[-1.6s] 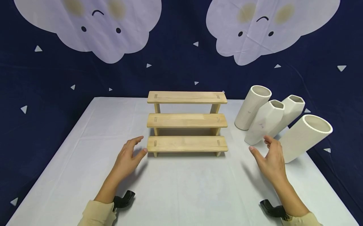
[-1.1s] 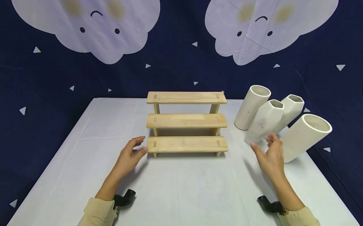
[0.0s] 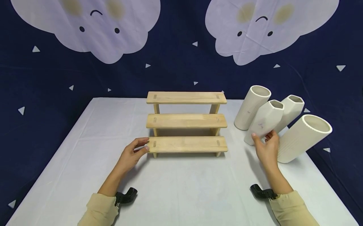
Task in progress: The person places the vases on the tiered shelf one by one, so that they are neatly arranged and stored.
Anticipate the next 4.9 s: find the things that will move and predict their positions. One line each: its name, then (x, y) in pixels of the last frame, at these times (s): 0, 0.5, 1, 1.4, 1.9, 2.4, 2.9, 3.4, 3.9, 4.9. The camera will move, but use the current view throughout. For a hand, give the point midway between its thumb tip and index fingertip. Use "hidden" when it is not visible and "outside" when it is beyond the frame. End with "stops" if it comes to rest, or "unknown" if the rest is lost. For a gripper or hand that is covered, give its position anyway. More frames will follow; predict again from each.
white faceted vase: (264, 122) (264, 122) (264, 123) (264, 123) (264, 122) (264, 123) (263, 125) (259, 126) (251, 125) (223, 118)
right hand: (264, 132) (264, 129) (263, 129) (261, 129) (261, 129) (260, 129) (259, 131) (255, 133) (246, 132) (220, 125)

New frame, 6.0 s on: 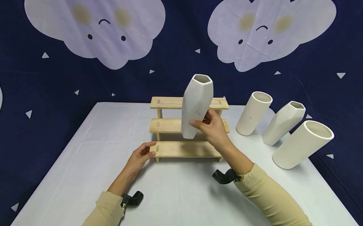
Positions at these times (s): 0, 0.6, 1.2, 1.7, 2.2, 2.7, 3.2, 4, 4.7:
white faceted vase: (196, 107) (185, 101) (176, 100) (172, 100) (170, 100) stops
right hand: (194, 115) (184, 109) (176, 107) (173, 107) (171, 107) (169, 106) (169, 106) (179, 107) (197, 116)

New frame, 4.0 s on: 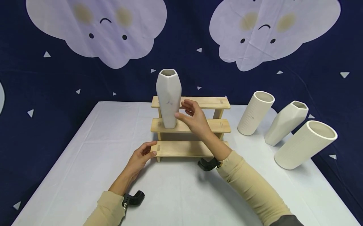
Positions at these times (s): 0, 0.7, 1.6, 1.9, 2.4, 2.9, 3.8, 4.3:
right hand: (181, 107) (198, 116) (224, 129) (232, 135) (247, 142) (268, 148) (306, 157) (315, 159)

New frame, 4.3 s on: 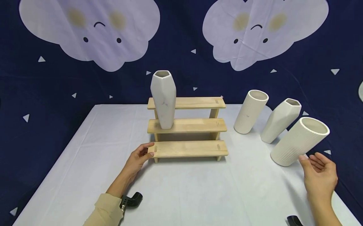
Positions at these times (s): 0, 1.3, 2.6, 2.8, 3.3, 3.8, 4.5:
large white ribbed cylindrical vase: (299, 141) (299, 141) (299, 141) (299, 142) (296, 142) (287, 138) (270, 131)
right hand: (309, 155) (300, 148) (294, 147) (294, 148) (289, 148) (281, 144) (262, 138)

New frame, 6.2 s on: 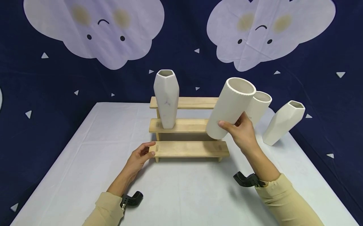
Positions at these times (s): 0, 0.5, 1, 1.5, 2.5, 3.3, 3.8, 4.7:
large white ribbed cylindrical vase: (231, 108) (221, 104) (216, 103) stops
right hand: (225, 115) (218, 111) (213, 109) (212, 108) (212, 107) (217, 108) (224, 112) (242, 121)

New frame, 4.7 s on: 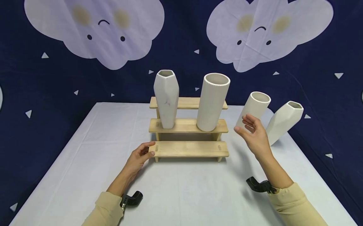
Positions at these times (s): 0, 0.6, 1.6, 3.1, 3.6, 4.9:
right hand: (241, 121) (249, 126) (256, 124) (253, 118) stops

